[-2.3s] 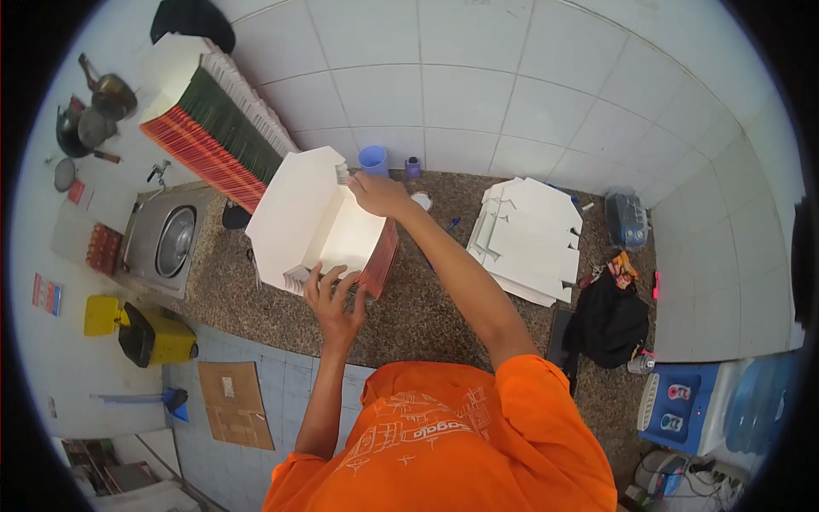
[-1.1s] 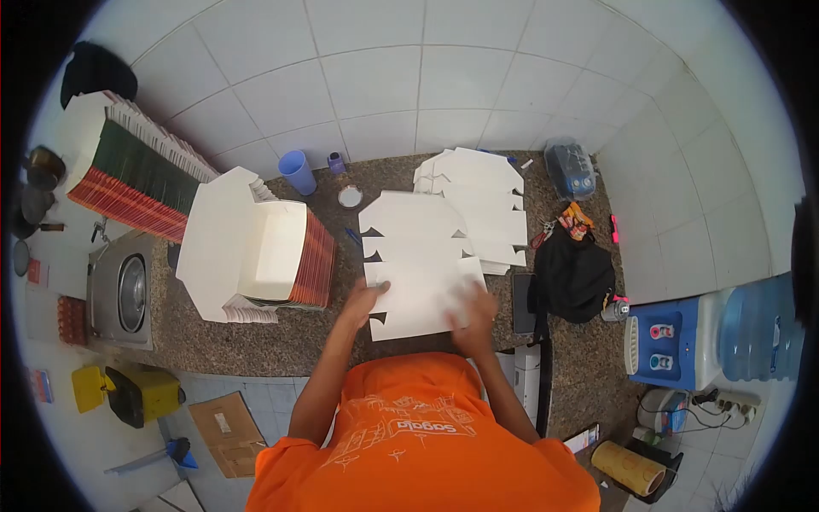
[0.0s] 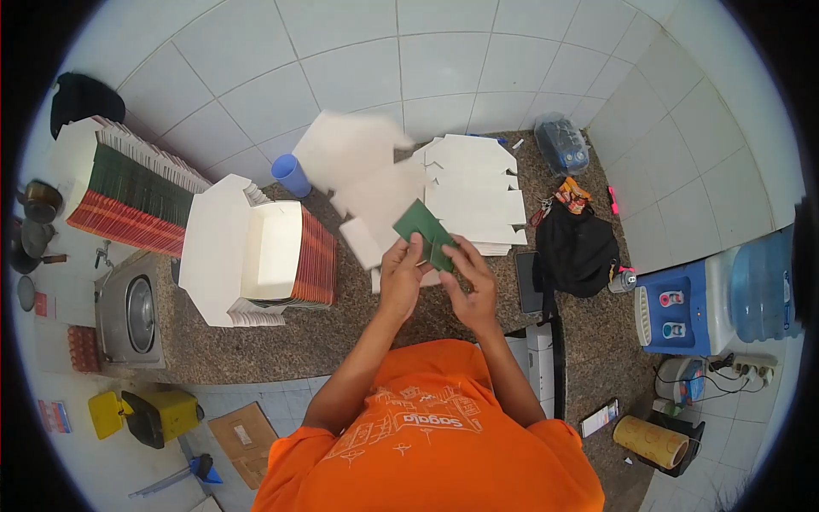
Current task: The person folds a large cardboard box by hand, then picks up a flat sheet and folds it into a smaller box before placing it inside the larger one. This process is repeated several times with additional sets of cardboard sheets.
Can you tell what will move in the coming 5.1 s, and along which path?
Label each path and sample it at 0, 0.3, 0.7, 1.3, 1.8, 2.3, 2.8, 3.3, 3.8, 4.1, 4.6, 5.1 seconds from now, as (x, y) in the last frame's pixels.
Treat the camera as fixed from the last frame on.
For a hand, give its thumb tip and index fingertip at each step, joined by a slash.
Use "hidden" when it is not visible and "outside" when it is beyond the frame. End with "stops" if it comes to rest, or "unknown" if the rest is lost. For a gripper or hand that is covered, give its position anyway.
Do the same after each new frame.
red and green foldable cardboard box with white inside: (381, 198) (406, 207) (431, 311) (425, 298) (435, 292) (437, 312) (423, 281) (397, 248) (405, 251) (415, 264) (436, 257) (391, 249)
left hand: (411, 236)/(426, 230) (419, 248)/(437, 249) (412, 293)/(420, 289) (407, 282)/(405, 267) (416, 314)/(420, 306) (419, 300)/(428, 315) (428, 297)/(434, 294) (386, 246)/(389, 239) (400, 249)/(414, 251) (414, 261)/(431, 264) (405, 296)/(403, 250) (413, 321)/(410, 284)
right hand: (447, 273)/(449, 245) (438, 272)/(441, 253) (451, 281)/(447, 270) (427, 313)/(434, 275) (460, 260)/(463, 240) (436, 287)/(433, 270) (435, 286)/(435, 276) (414, 295)/(425, 260) (419, 279)/(422, 259) (432, 263)/(448, 254) (490, 205)/(454, 210) (451, 223)/(446, 216)

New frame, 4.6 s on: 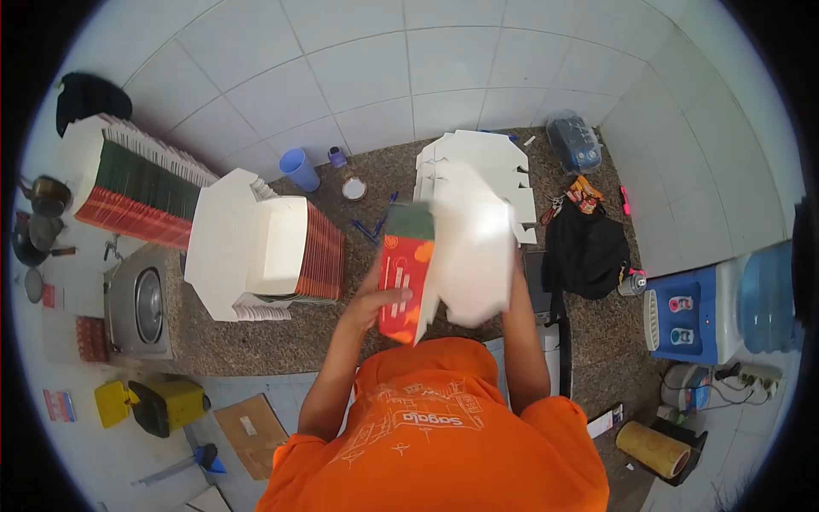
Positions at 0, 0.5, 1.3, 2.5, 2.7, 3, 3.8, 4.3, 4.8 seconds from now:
red and green foldable cardboard box with white inside: (442, 256) (392, 248) (246, 249) (249, 243) (248, 250) (259, 241) stops
red and green foldable cardboard box with white inside: (489, 160) (489, 160) (489, 160) (489, 160) (489, 160) (489, 160) (480, 187) (429, 242) (433, 232)
left hand: (408, 295)/(409, 248) (415, 321)/(414, 283) (288, 304)/(278, 307) (298, 299)/(252, 292) (306, 298)/(277, 289) (306, 292)/(297, 278) (349, 290)/(344, 271) (394, 270)/(395, 265) (430, 256)/(425, 245)
right hand: (498, 204)/(462, 208) (458, 221)/(453, 213) (281, 199)/(273, 189) (257, 301)/(265, 288) (248, 192)/(267, 187) (262, 192)/(283, 201) (478, 237)/(471, 213) (440, 312)/(439, 296) (424, 308)/(425, 273)

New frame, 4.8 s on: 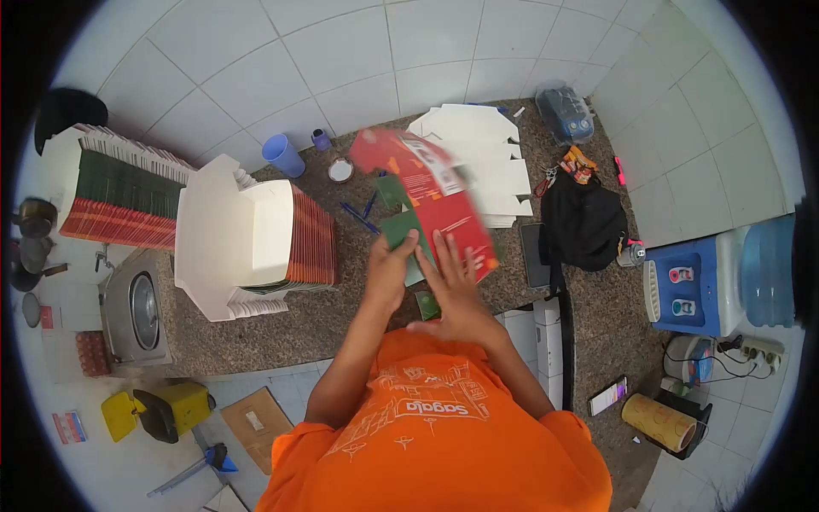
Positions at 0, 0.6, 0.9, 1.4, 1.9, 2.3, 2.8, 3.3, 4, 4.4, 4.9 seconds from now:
red and green foldable cardboard box with white inside: (425, 207) (369, 176) (400, 198) (434, 295) (433, 277) (423, 280) (436, 272) (441, 293) (400, 227) (389, 232) (442, 271)
left hand: (423, 234)/(417, 222) (407, 217)/(418, 207) (422, 230)/(438, 225) (413, 272)/(418, 259) (417, 263)/(421, 236) (407, 252)/(404, 230) (410, 293)/(411, 286) (424, 287)/(431, 296) (392, 238)/(402, 234) (402, 236)/(422, 235) (369, 244)/(392, 191)
right hand: (421, 289)/(419, 252) (441, 259)/(443, 226) (439, 246)/(441, 222) (437, 284)/(435, 272) (441, 263)/(445, 253) (420, 295)/(432, 257) (464, 235)/(459, 219) (446, 274)/(442, 258) (419, 264)/(422, 245) (424, 257)/(425, 243) (459, 236)/(467, 207)

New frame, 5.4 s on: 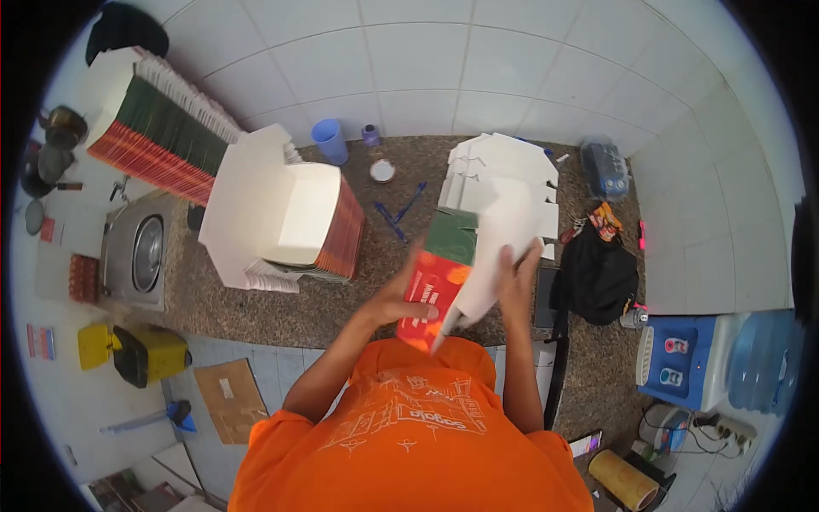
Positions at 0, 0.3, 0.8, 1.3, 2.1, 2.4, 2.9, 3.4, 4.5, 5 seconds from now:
red and green foldable cardboard box with white inside: (463, 256) (414, 221) (253, 186) (261, 205) (270, 205) (270, 206) (275, 210) (278, 204) stops
red and green foldable cardboard box with white inside: (509, 164) (509, 164) (509, 164) (509, 164) (509, 164) (509, 164) (509, 164) (509, 164) (461, 248) (455, 196)
left hand: (434, 308)/(438, 254) (425, 324)/(425, 262) (318, 276)/(307, 266) (310, 273)/(298, 279) (302, 276)/(267, 262) (310, 274)/(270, 258) (323, 274)/(319, 263) (325, 271)/(320, 259) (419, 273)/(420, 263) (444, 229)/(449, 221)
right hand: (516, 247)/(526, 228) (484, 209)/(484, 200) (298, 176)/(295, 158) (303, 165)/(295, 141) (264, 268)/(266, 254) (260, 270)/(274, 254) (286, 158)/(301, 164) (427, 201)/(433, 169) (511, 280)/(516, 274) (467, 282)/(486, 247)

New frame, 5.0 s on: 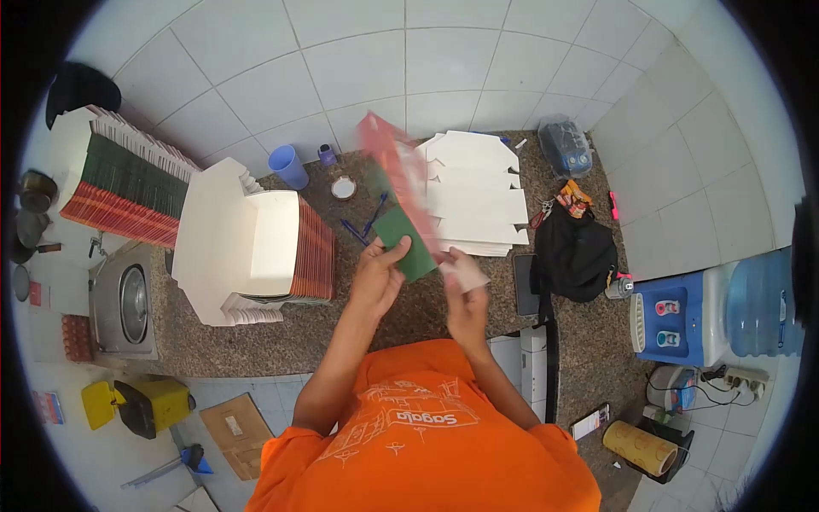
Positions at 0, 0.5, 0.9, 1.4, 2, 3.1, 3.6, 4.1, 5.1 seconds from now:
red and green foldable cardboard box with white inside: (407, 205) (385, 189) (392, 197) (402, 212) (428, 320) (425, 318) (417, 328) (384, 252) (437, 296)
left hand: (404, 238)/(408, 229) (412, 229)/(427, 221) (409, 228)/(423, 226) (416, 243)/(433, 243) (411, 292)/(415, 278) (424, 326)/(425, 322) (423, 314)/(426, 321) (393, 257)/(398, 256) (387, 309)/(406, 270)
right hand: (436, 286)/(449, 248) (437, 266)/(438, 235) (430, 272)/(427, 244) (427, 260)/(437, 234) (434, 301)/(432, 288) (429, 303)/(418, 286) (424, 292)/(415, 286) (415, 279)/(420, 255) (465, 214)/(419, 207)

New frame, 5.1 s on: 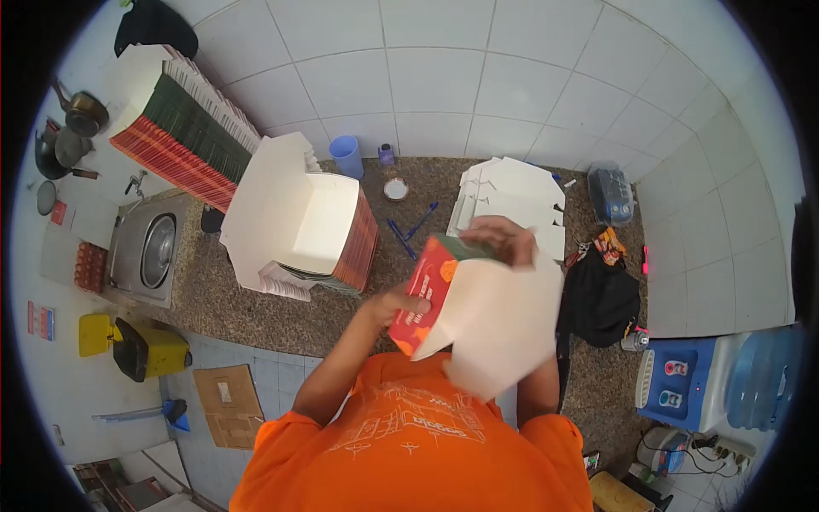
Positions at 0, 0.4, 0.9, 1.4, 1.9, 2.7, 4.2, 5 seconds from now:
red and green foldable cardboard box with white inside: (473, 307) (469, 289) (345, 214) (290, 208) (278, 215) (286, 211) (296, 211) (296, 211)
red and green foldable cardboard box with white inside: (517, 196) (517, 196) (517, 196) (517, 196) (517, 196) (517, 196) (516, 214) (463, 264)
left hand: (425, 310)/(447, 278) (447, 348)/(462, 296) (339, 291)/(318, 253) (323, 285)/(313, 283) (324, 286)/(316, 287) (321, 279)/(276, 263) (344, 277)/(338, 259) (429, 277)/(430, 270)
right hand: (519, 235)/(476, 221) (505, 257)/(491, 247) (336, 198)/(334, 177) (331, 179)/(331, 165) (310, 182)/(313, 165) (282, 274)/(285, 259) (499, 271)/(492, 232) (489, 300)/(496, 291)

